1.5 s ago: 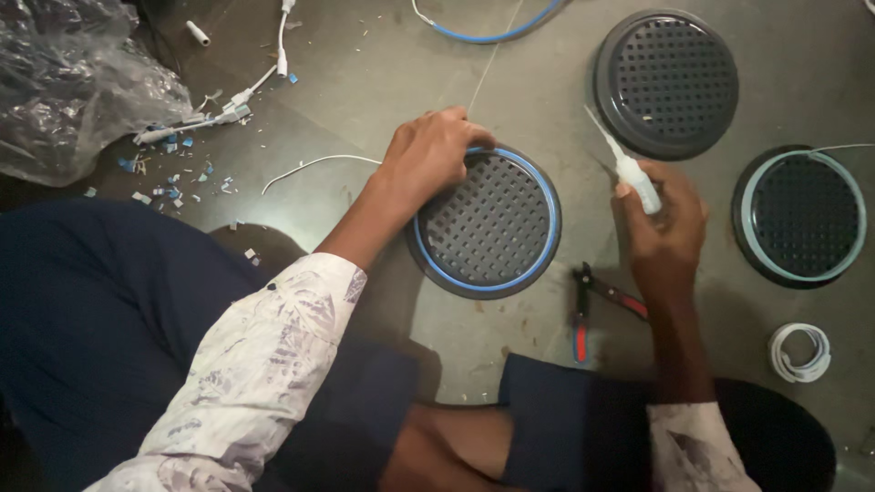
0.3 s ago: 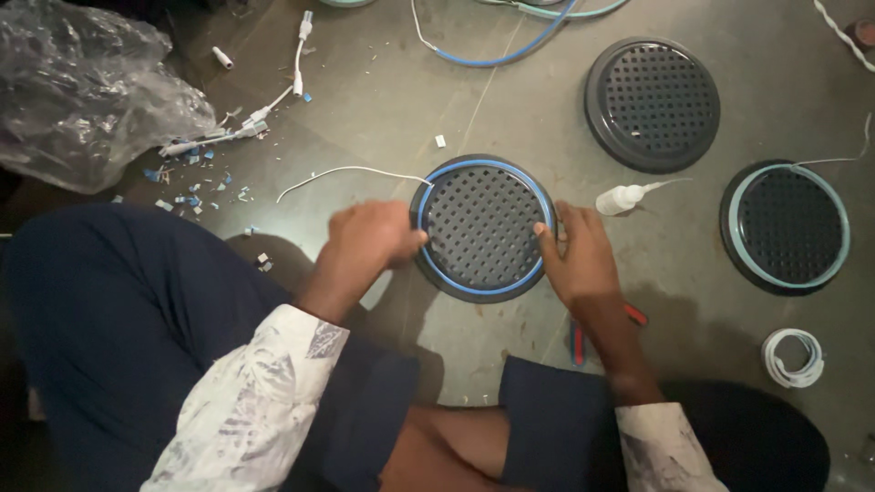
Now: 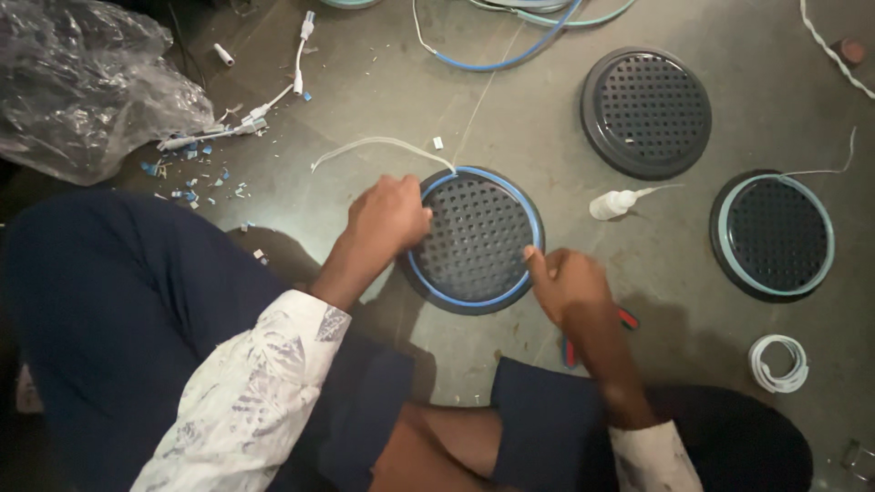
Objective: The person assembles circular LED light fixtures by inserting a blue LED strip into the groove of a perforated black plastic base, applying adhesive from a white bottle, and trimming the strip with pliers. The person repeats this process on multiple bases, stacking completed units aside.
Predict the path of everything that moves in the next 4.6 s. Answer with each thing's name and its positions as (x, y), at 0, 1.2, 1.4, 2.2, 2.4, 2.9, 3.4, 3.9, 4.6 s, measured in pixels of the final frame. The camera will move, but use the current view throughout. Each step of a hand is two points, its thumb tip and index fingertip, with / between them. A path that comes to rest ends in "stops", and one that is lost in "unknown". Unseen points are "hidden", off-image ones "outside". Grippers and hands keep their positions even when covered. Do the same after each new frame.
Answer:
red-handled cutting pliers: (571, 347) (571, 347) (571, 347) (592, 297) (593, 251) (483, 224) (487, 217) (489, 214) (495, 219)
left hand: (428, 212)/(409, 198) (477, 165)/(477, 164) (477, 165)/(478, 163) (484, 165)/(480, 160) (485, 166)/(481, 162) (485, 167)/(482, 164) (490, 161)/(471, 166) (484, 163)/(473, 162) (485, 165)/(482, 164)
right hand: (528, 249)/(547, 274) (538, 232)/(541, 216) (555, 247)/(570, 227) (600, 309)/(615, 336) (602, 264)/(573, 253) (488, 207)/(474, 228) (489, 202)/(475, 219) stops

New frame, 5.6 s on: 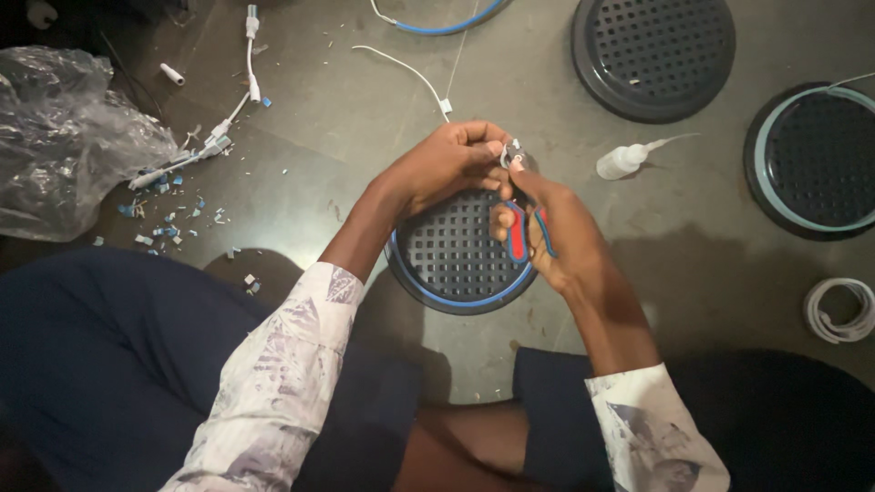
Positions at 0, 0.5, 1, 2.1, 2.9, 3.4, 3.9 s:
red-handled cutting pliers: (521, 212) (514, 198) (570, 180) (541, 192) stops
left hand: (504, 144)/(513, 154) (505, 145)/(515, 152) (524, 146)/(526, 149) (529, 162)/(529, 165) (528, 165)/(530, 169) stops
right hand: (517, 169)/(504, 175) (522, 193)/(488, 191) (566, 200)/(571, 211) (538, 196)/(557, 206) (542, 194)/(568, 207) (543, 197)/(555, 182) (542, 194)/(554, 182)

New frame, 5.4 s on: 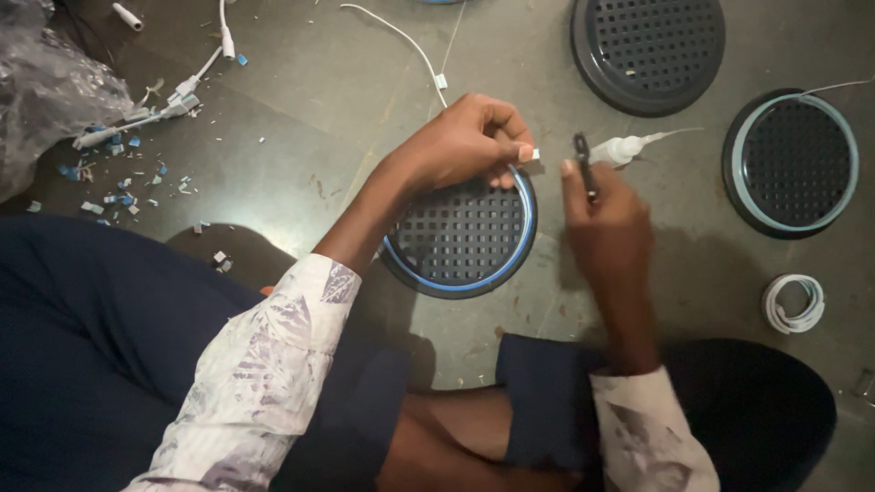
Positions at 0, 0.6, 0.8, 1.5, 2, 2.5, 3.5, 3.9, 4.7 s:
white glue bottle: (619, 150) (619, 150) (619, 150) (619, 150) (619, 150) (619, 150) (619, 150) (625, 148) (586, 187)
red-handled cutting pliers: (585, 168) (588, 258) stops
left hand: (530, 152)/(526, 155) (462, 101)/(463, 95) (432, 109)/(429, 101) (447, 131)/(465, 127) (449, 129)/(465, 127) (453, 131)/(468, 125) (429, 180)/(469, 143) (430, 193)/(471, 144) (420, 184)/(469, 149)
right hand: (569, 170)/(581, 199) (557, 196)/(573, 175) (544, 189)/(546, 174) (533, 191)/(527, 162) (535, 189)/(530, 159) (532, 188)/(524, 160) (571, 206)/(578, 187) (603, 164)/(637, 131) (573, 199)/(592, 174)

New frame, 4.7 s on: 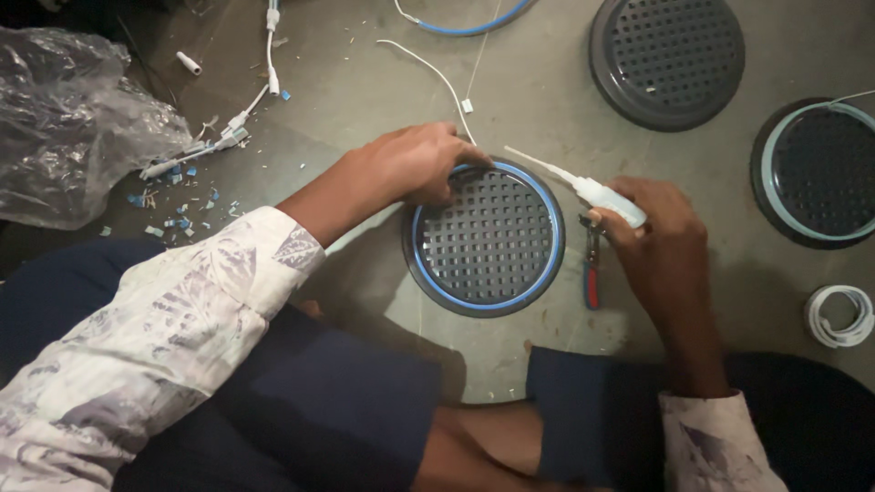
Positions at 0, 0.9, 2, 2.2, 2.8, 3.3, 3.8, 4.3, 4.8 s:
white glue bottle: (607, 200) (581, 195) (623, 240) (615, 240) (609, 245) (639, 237) (694, 167) (693, 183) (698, 176)
left hand: (442, 199)/(491, 165) (442, 198)/(488, 164) (449, 196)/(494, 163) (447, 197)/(494, 162) (448, 199)/(494, 164) (449, 201)/(493, 164) (485, 236)/(492, 150) (481, 244)/(494, 152) (483, 245)/(492, 153)
right hand: (595, 213)/(615, 188) (580, 211)/(592, 186) (608, 251)/(633, 226) (600, 251)/(621, 232) (594, 255)/(616, 232) (620, 245)/(640, 228) (677, 181)/(706, 167) (669, 193)/(701, 184) (652, 227)/(700, 218)

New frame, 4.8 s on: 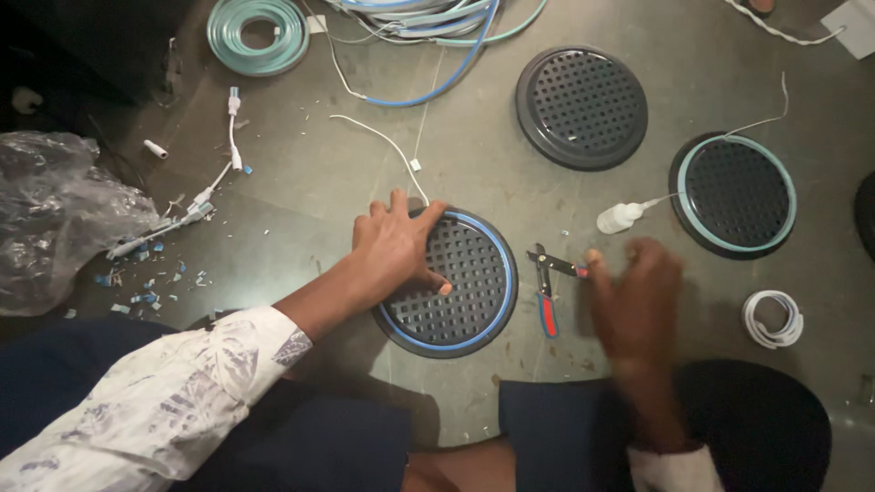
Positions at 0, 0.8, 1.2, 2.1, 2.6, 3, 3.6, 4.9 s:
perforated black round base: (446, 282) (442, 285) (441, 278) (859, 120) (800, 213) (781, 206) (784, 228) (784, 228)
blue LED strip with white lead: (446, 347) (444, 352) (442, 347) (784, 265) (781, 268) (763, 261) (786, 289) (786, 289)
perforated black round base: (582, 107) (582, 107) (582, 107) (582, 107) (582, 107) (582, 107) (582, 107) (464, 174)
blue LED strip with white lead: (458, 75) (458, 75) (458, 75) (458, 75) (458, 75) (458, 75) (466, 27) (380, 129)
left hand: (443, 295)/(442, 209) (420, 276)/(392, 217) (383, 237)/(376, 229) (406, 172)/(403, 227) (416, 214)/(404, 245) (410, 209)/(391, 233) (377, 134)/(378, 88) (176, 79)/(168, 88)
right hand: (593, 261)/(632, 249) (507, 297)/(529, 308) (509, 291)/(515, 287) outside (846, 233)/(860, 210) (862, 229)/outside (553, 262)/(564, 241) (459, 238)/(464, 254)

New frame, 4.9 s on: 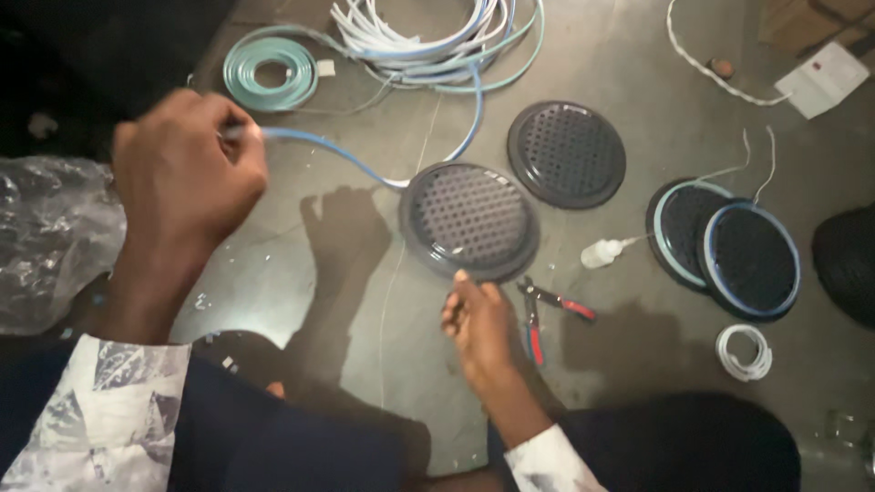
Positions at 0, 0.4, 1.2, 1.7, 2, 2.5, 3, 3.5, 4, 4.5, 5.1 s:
white glue bottle: (603, 253) (603, 253) (603, 253) (603, 253) (603, 253) (603, 253) (603, 253) (603, 253) (603, 253) (603, 253) (595, 281)
perforated black round base: (469, 221) (444, 290) (446, 297) (441, 297) (435, 298) (439, 298) (435, 305) (439, 310) (443, 331) (442, 337) (442, 340)
blue LED strip with white lead: (410, 180) (459, 229) (475, 221) (479, 229) (463, 235) (460, 238) (443, 244) (385, 294) (385, 348) (382, 370) (384, 382)
left hand: (248, 129)/(239, 135) (360, 222)/(357, 216) (417, 282)/(419, 245) (382, 240)/(380, 204) (351, 288)/(343, 278) (378, 253)/(376, 237) (393, 277)/(379, 259) (407, 286)/(374, 276) (408, 295)/(380, 280) (419, 284)/(423, 260) (418, 280)/(446, 265)
right hand: (460, 278)/(464, 293) (460, 345)/(466, 379) (502, 314)/(518, 301) (501, 308)/(504, 289) (499, 301)/(502, 279) (502, 300)/(508, 289) (499, 305)/(510, 301) (497, 311)/(511, 312) (507, 303)/(512, 300) (544, 321)/(582, 340) (588, 285)/(590, 282)

